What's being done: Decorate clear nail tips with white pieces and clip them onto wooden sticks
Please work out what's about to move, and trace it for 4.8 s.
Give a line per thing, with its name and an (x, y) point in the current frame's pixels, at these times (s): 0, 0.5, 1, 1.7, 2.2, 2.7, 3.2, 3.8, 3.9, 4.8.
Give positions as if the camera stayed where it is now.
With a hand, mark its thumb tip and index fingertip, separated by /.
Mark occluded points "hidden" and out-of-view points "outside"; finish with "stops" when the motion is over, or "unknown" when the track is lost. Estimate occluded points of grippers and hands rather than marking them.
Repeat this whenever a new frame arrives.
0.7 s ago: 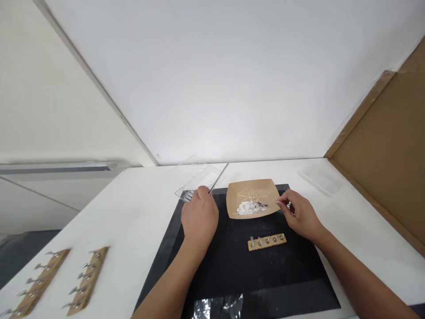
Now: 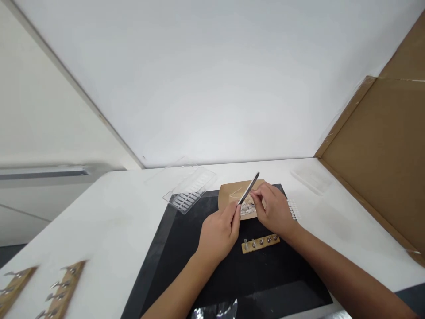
clear nail tip: (250, 193) (249, 199) (244, 205) (253, 193) (251, 199) (252, 199) (251, 201) (247, 200) (247, 204) (246, 199)
right hand: (254, 193)/(256, 201) (253, 197)/(256, 207) (249, 200)/(251, 209) (255, 194)/(257, 202) (255, 198)/(256, 204) (256, 198)/(257, 204) (257, 197)/(259, 204) (253, 198)/(255, 207) stops

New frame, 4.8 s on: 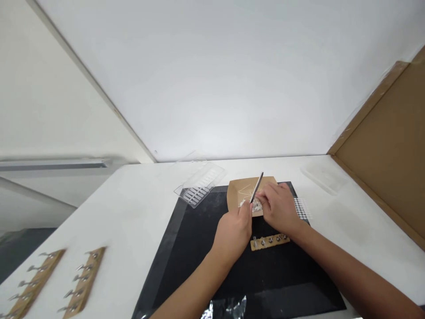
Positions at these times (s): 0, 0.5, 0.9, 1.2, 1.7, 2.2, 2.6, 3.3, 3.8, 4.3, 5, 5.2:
dark nail file: (256, 190) (255, 190) (256, 189) (258, 189) (257, 190) (225, 183) (221, 187) (218, 203) stops
clear nail tip: (256, 196) (257, 194) (254, 200) (257, 194) (252, 202) (257, 203) (257, 204) (260, 209) (262, 213) (263, 217) (275, 230) (273, 236)
left hand: (250, 208)/(249, 212) (249, 207)/(249, 212) (250, 208)/(249, 213) (251, 208)/(250, 214) (250, 208)/(249, 214) (221, 194)/(219, 200) (230, 196)/(227, 203) (260, 209)/(261, 211) (263, 212)/(263, 218) (265, 215)/(260, 224) (256, 221)/(255, 208) (254, 224)/(252, 235)
right hand: (260, 195)/(262, 204) (259, 194)/(262, 202) (258, 194)/(262, 204) (261, 192)/(264, 202) (256, 197)/(262, 207) (261, 201)/(265, 208) (261, 203)/(264, 210) (265, 211)/(269, 221) (264, 216)/(270, 224) (259, 220)/(264, 214) (273, 245)/(276, 227) (271, 252)/(275, 232)

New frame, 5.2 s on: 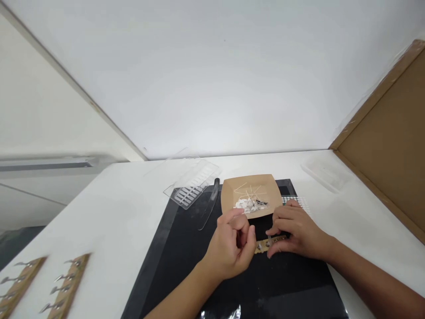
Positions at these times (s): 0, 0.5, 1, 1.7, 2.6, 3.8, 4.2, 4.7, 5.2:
left hand: (249, 229)/(247, 242) (254, 233)/(246, 249) (259, 244)/(262, 249) (265, 252)/(272, 253) (259, 247)/(263, 241) (257, 241)/(253, 240) (221, 193)/(221, 195) (182, 190)/(182, 191) (196, 190)/(193, 195)
right hand: (267, 259)/(272, 235) (266, 261)/(272, 236) (265, 257)/(272, 237) (263, 249)/(273, 239) (264, 254)/(275, 245) (286, 217)/(288, 210) (297, 190)/(295, 191) (302, 192)/(292, 189) (297, 194)/(291, 191)

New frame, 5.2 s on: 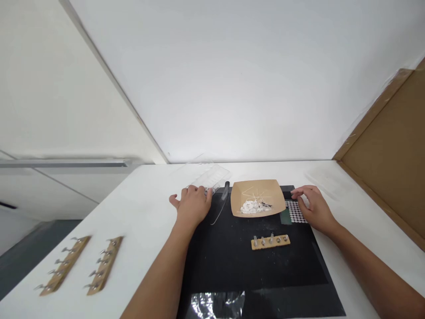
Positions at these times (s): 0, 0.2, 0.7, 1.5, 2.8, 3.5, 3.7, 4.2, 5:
strip of clear nail tips: (205, 189) (205, 189) (206, 190) (206, 191) (264, 198) (271, 202) (272, 202) (271, 202) (269, 204)
left hand: (209, 190)/(206, 195) (210, 189)/(205, 194) (203, 187)/(202, 187) (202, 189)/(200, 186) (250, 201)/(247, 195) (255, 208)/(251, 198) (256, 210)/(252, 199) (255, 207)/(252, 205) (254, 204)/(251, 203)
right hand: (299, 198)/(293, 194) (300, 198)/(296, 194) (296, 200)/(292, 198) (295, 202)/(290, 200) (288, 209)/(289, 190) (290, 203)/(289, 207) (291, 202)/(291, 206) (288, 203)/(288, 199) (290, 202)/(289, 202)

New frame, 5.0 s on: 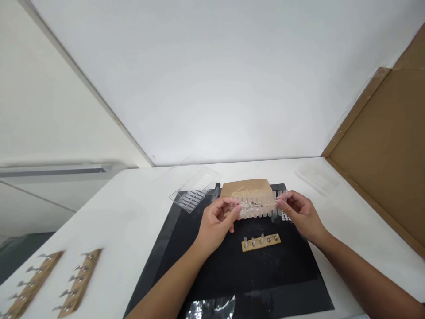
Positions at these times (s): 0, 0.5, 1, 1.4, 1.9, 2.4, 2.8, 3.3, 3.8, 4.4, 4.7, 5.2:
strip of clear nail tips: (258, 206) (259, 203) (259, 204) (259, 204) (260, 205) (260, 205) (260, 204) (260, 204) (260, 203) (270, 193) (307, 179) (316, 179)
clear nail tip: hidden hidden hidden hidden hidden (242, 214) (242, 214) (240, 211) (239, 208) (236, 200) (238, 205) (242, 209)
left hand: (242, 207)/(239, 205) (240, 208)/(239, 208) (248, 223)/(244, 208) (247, 220)/(246, 211) (248, 221)/(243, 220) (241, 212)/(240, 214) (242, 214)/(242, 213) (239, 213)/(242, 212) (237, 208)/(240, 208) (233, 203)/(235, 204) (237, 207)/(238, 208) (241, 209)/(239, 209)
right hand: (279, 202)/(279, 202) (280, 201)/(283, 190) (283, 198)/(287, 189) (281, 200)/(286, 190) (281, 201)/(285, 191) (280, 201)/(285, 192) (281, 199)/(284, 191) (281, 199)/(284, 191) (281, 200)/(283, 192) (292, 188)/(295, 182) (309, 178)/(315, 174) (311, 183)/(313, 178)

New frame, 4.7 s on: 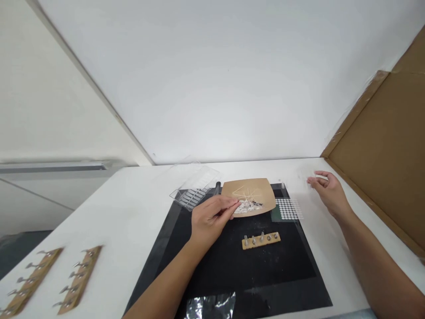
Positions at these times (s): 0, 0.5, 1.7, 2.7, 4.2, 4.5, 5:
dark nail file: (217, 189) (217, 189) (217, 189) (217, 189) (231, 186) (227, 186) (227, 183)
strip of clear nail tips: (307, 179) (316, 179) stops
clear nail tip: (239, 203) (243, 207) (259, 217) (269, 205) (248, 192) (246, 192) (242, 195)
left hand: (238, 204)/(239, 206) (242, 207)/(240, 207) (255, 220)/(256, 222) (230, 212)/(219, 223) (237, 202)/(239, 198) (238, 203)/(241, 199) (238, 203)/(239, 201)
right hand: (309, 177)/(315, 174) (311, 183)/(313, 177) (263, 215)/(263, 219) (270, 204)/(271, 205) (254, 193)/(255, 197) (249, 192)/(250, 196) (245, 192)/(251, 201)

